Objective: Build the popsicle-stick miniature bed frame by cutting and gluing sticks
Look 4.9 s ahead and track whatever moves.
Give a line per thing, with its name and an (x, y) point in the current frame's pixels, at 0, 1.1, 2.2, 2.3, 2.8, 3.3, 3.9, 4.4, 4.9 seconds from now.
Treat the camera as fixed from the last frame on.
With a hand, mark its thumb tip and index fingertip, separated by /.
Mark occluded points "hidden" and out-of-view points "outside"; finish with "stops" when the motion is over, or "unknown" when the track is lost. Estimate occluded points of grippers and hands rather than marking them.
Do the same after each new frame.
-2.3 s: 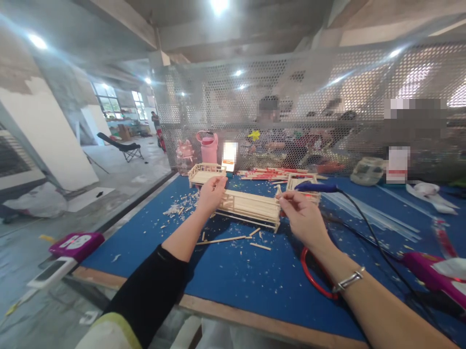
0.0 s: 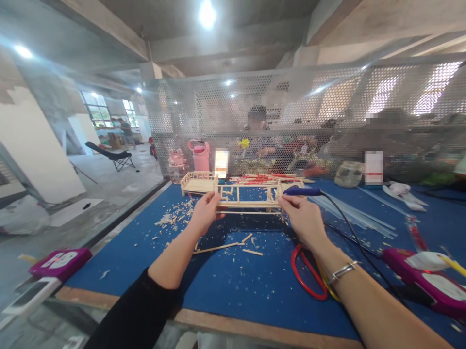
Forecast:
red and yellow handled scissors: (308, 265) (308, 265) (346, 282) (350, 283) (334, 286) (303, 272) (310, 267) (299, 270) (309, 272)
short wooden stick: hidden (269, 236) (271, 237) (271, 237) (267, 223) (270, 241) (273, 235) (270, 240) (275, 241)
left hand: (223, 193)/(222, 194) (233, 209)/(222, 191) (222, 212)/(213, 187) (250, 222)/(258, 209) (263, 226)/(263, 231) (273, 241)/(263, 233) (273, 241)/(273, 259) (271, 247)/(270, 259) (275, 246)/(276, 262)
right hand: (278, 198)/(276, 199) (278, 235)/(282, 241) (339, 279)/(357, 292) (339, 288)/(336, 280) (332, 299)/(327, 294) (308, 288)/(303, 287) (304, 280)/(322, 291) (309, 289)/(320, 288) (327, 297)/(324, 286)

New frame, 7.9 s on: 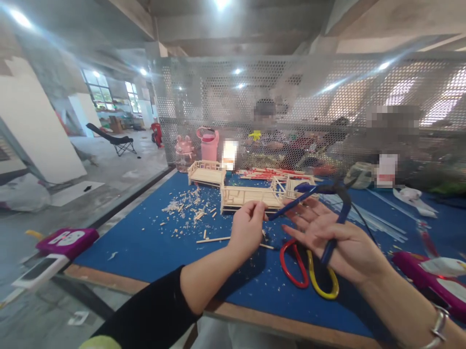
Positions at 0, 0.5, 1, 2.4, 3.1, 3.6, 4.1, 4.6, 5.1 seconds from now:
red and yellow handled scissors: (306, 261) (306, 261) (306, 261) (306, 261) (306, 261) (306, 261) (306, 261) (305, 254) (333, 250)
dark blue handled pliers: (331, 202) (291, 219) (289, 219) (307, 215) (334, 227) stops
short wooden stick: (262, 202) (267, 205) (273, 211) (268, 212) (268, 214) (268, 215) (276, 215) (270, 207) (284, 216)
left hand: (263, 202)/(268, 211) (270, 206)/(275, 213) (275, 212)/(281, 222) (269, 216)/(268, 228) (260, 198)/(262, 203) (271, 223)/(267, 207) (283, 219)/(284, 212) (271, 210)/(278, 211) (282, 219)/(290, 224)
right hand: (313, 235)/(293, 195) (301, 238)/(277, 217) (303, 239)/(281, 223) (315, 222)/(306, 213) (310, 235)/(313, 228) (285, 216)/(284, 221) (277, 212)/(278, 215) (295, 257)/(304, 254) (315, 268)/(310, 245)

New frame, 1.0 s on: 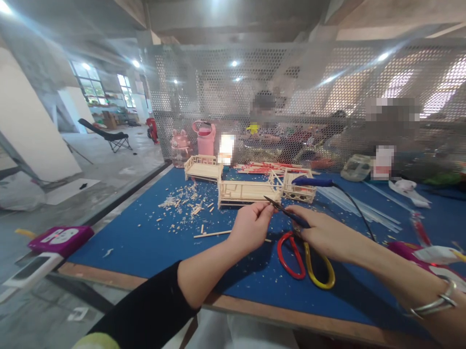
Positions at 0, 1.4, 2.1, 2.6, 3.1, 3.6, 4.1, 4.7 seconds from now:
red and yellow handled scissors: (301, 248) (301, 248) (301, 248) (301, 248) (301, 248) (302, 246) (330, 241) (309, 241)
dark blue handled pliers: (286, 212) (305, 207) (332, 219) stops
short wooden stick: (271, 205) (266, 206) (265, 208) (265, 209) (273, 208) (267, 201) (281, 210) (279, 211)
left hand: (272, 206)/(279, 215) (266, 210)/(265, 222) (257, 192)/(259, 197) (269, 217)/(265, 201) (280, 212)/(282, 205) (269, 204)/(275, 204) (280, 213)/(287, 217) (281, 214)/(280, 225)
right hand: (300, 231)/(279, 216) (312, 215)/(303, 207) (307, 227)/(310, 221) (282, 209)/(282, 215) (274, 206)/(276, 209) (292, 250)/(301, 246) (312, 259)/(307, 238) (312, 270)/(286, 236)

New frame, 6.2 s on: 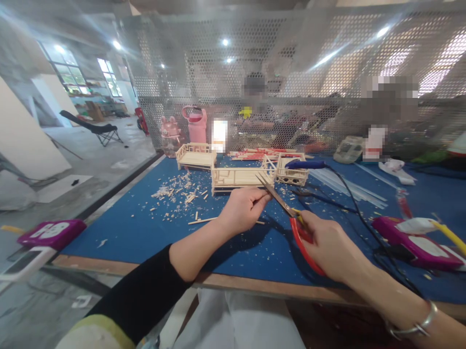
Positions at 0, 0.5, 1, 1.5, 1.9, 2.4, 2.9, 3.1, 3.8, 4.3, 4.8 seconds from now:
red and yellow handled scissors: (296, 220) (302, 211) (305, 191) (296, 209) (295, 219) (296, 221) (311, 217) (321, 218) stops
left hand: (272, 198)/(269, 210) (272, 187)/(266, 192) (280, 207)/(280, 207) (267, 187)/(267, 196) (268, 191)/(269, 195) (269, 193)/(269, 199) (265, 210)/(268, 212) (258, 199)/(258, 191) (212, 155)/(214, 151) (217, 165)/(218, 160) (218, 167)/(220, 164)
right hand: (295, 235)/(300, 234) (284, 221)/(286, 215) (278, 203)/(286, 195) (282, 216)/(293, 219) (282, 223)/(294, 229) (286, 225)/(303, 236) (307, 216)/(319, 223) (268, 193)/(256, 190) (240, 182)/(236, 186) stops

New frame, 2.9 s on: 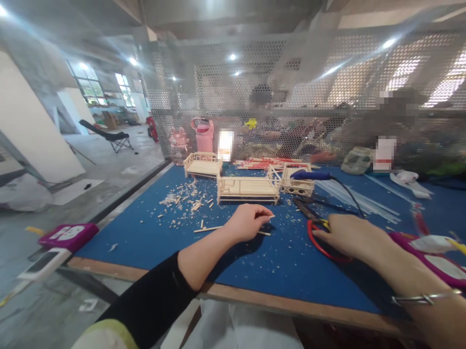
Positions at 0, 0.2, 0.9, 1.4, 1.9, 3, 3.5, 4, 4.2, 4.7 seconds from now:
red and yellow handled scissors: (317, 228) (328, 229) stops
left hand: (269, 219)/(272, 221) (263, 208)/(263, 200) (218, 164)/(220, 160) (223, 173)/(224, 168) (223, 175)/(225, 172) (220, 170)/(226, 173) (225, 169)/(228, 171) (243, 174)/(240, 182) (247, 180)/(244, 185) (246, 181)/(245, 183)
right hand: (313, 227)/(326, 234) (272, 202)/(261, 199) (245, 191)/(241, 194) (246, 191)/(241, 193) (247, 191)/(240, 193) (249, 192)/(244, 189) (245, 191)/(243, 191) (246, 184)/(245, 185) stops

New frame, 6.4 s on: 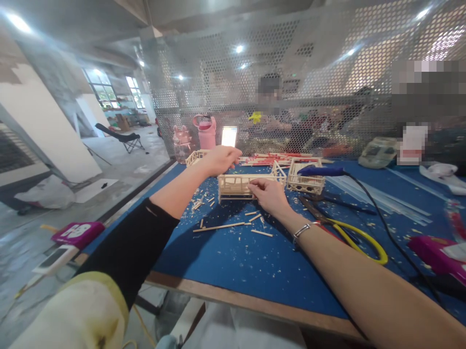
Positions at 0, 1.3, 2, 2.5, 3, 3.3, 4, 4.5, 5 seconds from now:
blue hot glue gun: (322, 171) (322, 171) (322, 171) (322, 171) (322, 171) (322, 171) (322, 171) (317, 172) (341, 148)
left hand: (238, 157)/(238, 165) (222, 177)/(219, 178) (219, 174)/(219, 178) (218, 173)/(219, 170) (231, 187)/(239, 164) (241, 187)/(253, 166) stops
right hand: (249, 186)/(246, 190) (249, 186)/(247, 189) (253, 188)/(253, 192) (251, 189)/(250, 192) (251, 188)/(248, 189) (251, 187)/(248, 189) (288, 171)/(284, 162) (321, 181)/(319, 169) (335, 160)/(335, 154)

